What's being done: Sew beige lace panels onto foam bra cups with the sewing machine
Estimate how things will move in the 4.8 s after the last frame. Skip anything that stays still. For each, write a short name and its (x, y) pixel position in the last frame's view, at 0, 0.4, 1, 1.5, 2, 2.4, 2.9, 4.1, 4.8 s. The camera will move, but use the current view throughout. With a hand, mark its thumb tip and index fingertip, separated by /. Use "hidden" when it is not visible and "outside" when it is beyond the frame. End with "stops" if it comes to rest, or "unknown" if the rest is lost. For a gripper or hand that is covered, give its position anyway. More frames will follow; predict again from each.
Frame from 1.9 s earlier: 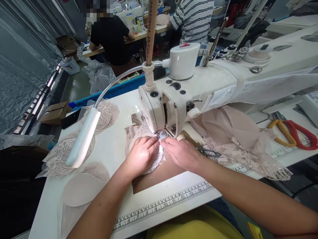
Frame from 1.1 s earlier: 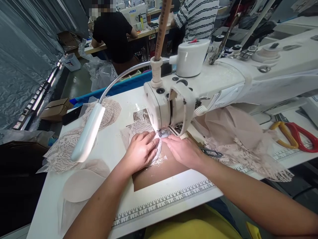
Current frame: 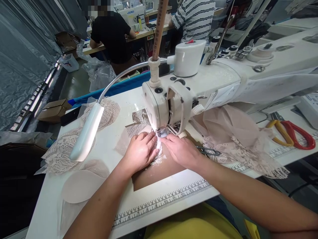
beige foam bra cup with lace panel: (138, 141) (138, 141) (138, 140) (137, 140) (137, 139) (136, 137) (135, 136) (122, 135) (122, 135)
beige foam bra cup with lace panel: (83, 187) (83, 187) (83, 187) (83, 187) (83, 187) (83, 187) (83, 187) (79, 200) (162, 177)
left hand: (158, 149)/(158, 138) (157, 150)/(155, 151) (157, 152)/(156, 153) (159, 157)/(162, 150) (159, 153)/(162, 144) (159, 152)/(161, 142) (157, 149)/(160, 143) (92, 166)/(89, 164) (156, 156)/(154, 156)
right hand: (170, 144)/(162, 140) (169, 144)/(164, 144) (163, 148)/(160, 145) (167, 152)/(167, 156) (169, 148)/(163, 148) (169, 144)/(162, 140) (169, 146)/(161, 143) (168, 147)/(161, 144) (169, 160)/(168, 162)

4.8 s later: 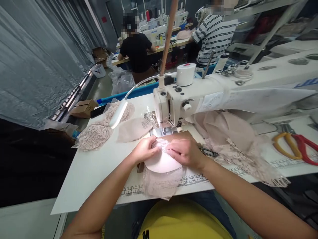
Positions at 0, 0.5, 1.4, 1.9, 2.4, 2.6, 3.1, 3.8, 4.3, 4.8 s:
beige foam bra cup with lace panel: (162, 163) (163, 156) (161, 154) (155, 149) (153, 149) (152, 147) (151, 147) (152, 144) (152, 140) (152, 136)
left hand: (160, 147)/(158, 147) (158, 136)/(157, 138) (162, 145)/(164, 133) (156, 141)/(162, 137) (161, 145)/(164, 140) (161, 142)/(164, 138) (162, 146)/(167, 140) (162, 142)/(166, 138) (161, 140)/(166, 136) (161, 147)/(162, 135)
right hand: (169, 149)/(169, 153) (169, 143)/(169, 144) (170, 141)/(167, 139) (174, 138)/(171, 141) (172, 141)/(168, 143) (172, 140)/(165, 138) stops

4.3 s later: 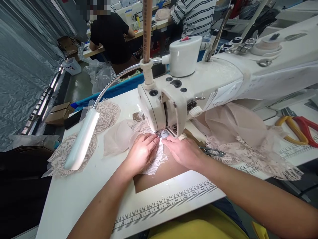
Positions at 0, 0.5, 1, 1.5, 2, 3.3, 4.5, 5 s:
beige foam bra cup with lace panel: (147, 149) (145, 145) (143, 143) (143, 145) (145, 145) (143, 142) stops
left hand: (158, 147)/(162, 140) (158, 155)/(158, 140) (155, 151)/(154, 151) (152, 148)/(151, 153) (151, 145)/(147, 153) (154, 157)/(161, 148) (157, 160)/(164, 155) (157, 157)/(163, 149)
right hand: (170, 146)/(163, 143) (171, 145)/(163, 143) (171, 147)/(163, 148) (168, 147)/(160, 146) (171, 149)/(164, 151) (174, 152)/(163, 152) (172, 155)/(166, 156) (171, 156)/(166, 157)

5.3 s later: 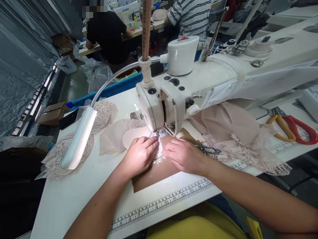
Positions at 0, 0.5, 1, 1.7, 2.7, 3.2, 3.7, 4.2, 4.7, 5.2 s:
beige foam bra cup with lace panel: (140, 139) (138, 137) (134, 135) (136, 148) (137, 149) (135, 148) (135, 146) (133, 143) (131, 143) (126, 141)
left hand: (156, 150)/(160, 143) (154, 148)/(160, 141) (152, 144)/(156, 137) (156, 150)/(159, 143) (159, 160)/(159, 153) (161, 155)/(162, 149) (159, 152)/(162, 146) (157, 149)/(159, 141) (155, 149)/(159, 142) (151, 143)/(153, 134)
right hand: (169, 154)/(165, 156) (170, 146)/(162, 144) (168, 144)/(161, 141) (167, 147)/(161, 146) (169, 148)/(162, 147) (166, 154)/(168, 157) (166, 151)/(168, 155) (166, 147)/(165, 149) (171, 148)/(164, 149) (168, 146)/(159, 143)

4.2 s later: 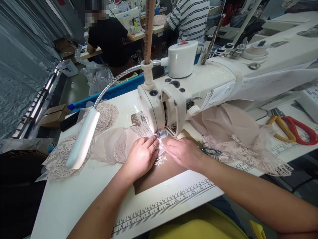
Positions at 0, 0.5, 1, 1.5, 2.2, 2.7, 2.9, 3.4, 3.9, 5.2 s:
beige foam bra cup with lace panel: (134, 145) (132, 144) (127, 142) (123, 145) (151, 170) (152, 183) (152, 185) (155, 190) (157, 192) (160, 192)
small black thread snips: (211, 151) (211, 151) (211, 151) hidden hidden (161, 155) (162, 157) (161, 159) (160, 161) (160, 156)
left hand: (158, 151)/(160, 142) (156, 150)/(160, 144) (152, 144)/(154, 135) (143, 146)/(147, 144) (147, 154)/(143, 139) (150, 162)/(152, 162) (151, 165)/(156, 161) (154, 167)/(152, 174) (155, 168)/(145, 174) (154, 167)/(151, 171)
right hand: (166, 148)/(166, 150) (172, 149)/(165, 151) (169, 147)/(160, 144) (183, 152)/(176, 150) (201, 147)/(193, 145) (168, 156)/(157, 150) (159, 160)/(151, 153) (158, 162)/(151, 160) (157, 166)/(150, 163) (161, 159)/(158, 156)

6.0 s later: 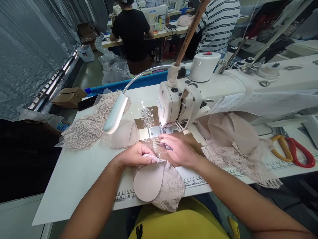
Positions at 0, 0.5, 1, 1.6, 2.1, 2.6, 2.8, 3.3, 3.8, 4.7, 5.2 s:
beige foam bra cup with lace panel: (123, 135) (123, 135) (123, 135) (123, 135) (123, 135) (123, 135) (123, 135) (123, 135) (134, 150) (138, 178) (138, 177)
beige foam bra cup with lace panel: (156, 182) (160, 163) (163, 156) (155, 147) (154, 145) (152, 139) (151, 142) (156, 177) (185, 177) (182, 178) (182, 178)
small black thread snips: (165, 146) (172, 143) (171, 142) (168, 143) (167, 144) (168, 143) (170, 142) (165, 161) (182, 165) (157, 147) (158, 148)
left hand: (156, 161)/(155, 165) (160, 145)/(158, 145) (158, 139)/(163, 139) (157, 138)/(163, 132) (161, 140)/(165, 136) (157, 136)/(162, 129) (157, 140)/(160, 130) (135, 134)/(141, 131) (136, 137)/(135, 141) (150, 154)/(148, 155) (151, 154)/(148, 158)
right hand: (166, 148)/(162, 149) (169, 146)/(170, 148) (172, 144)/(166, 141) (171, 144)/(165, 138) (172, 144)/(165, 138) (170, 144)/(165, 137) (172, 142)/(164, 137) (164, 158)/(155, 156) (188, 166)/(185, 174) (150, 147)/(154, 153) (153, 151)/(151, 148)

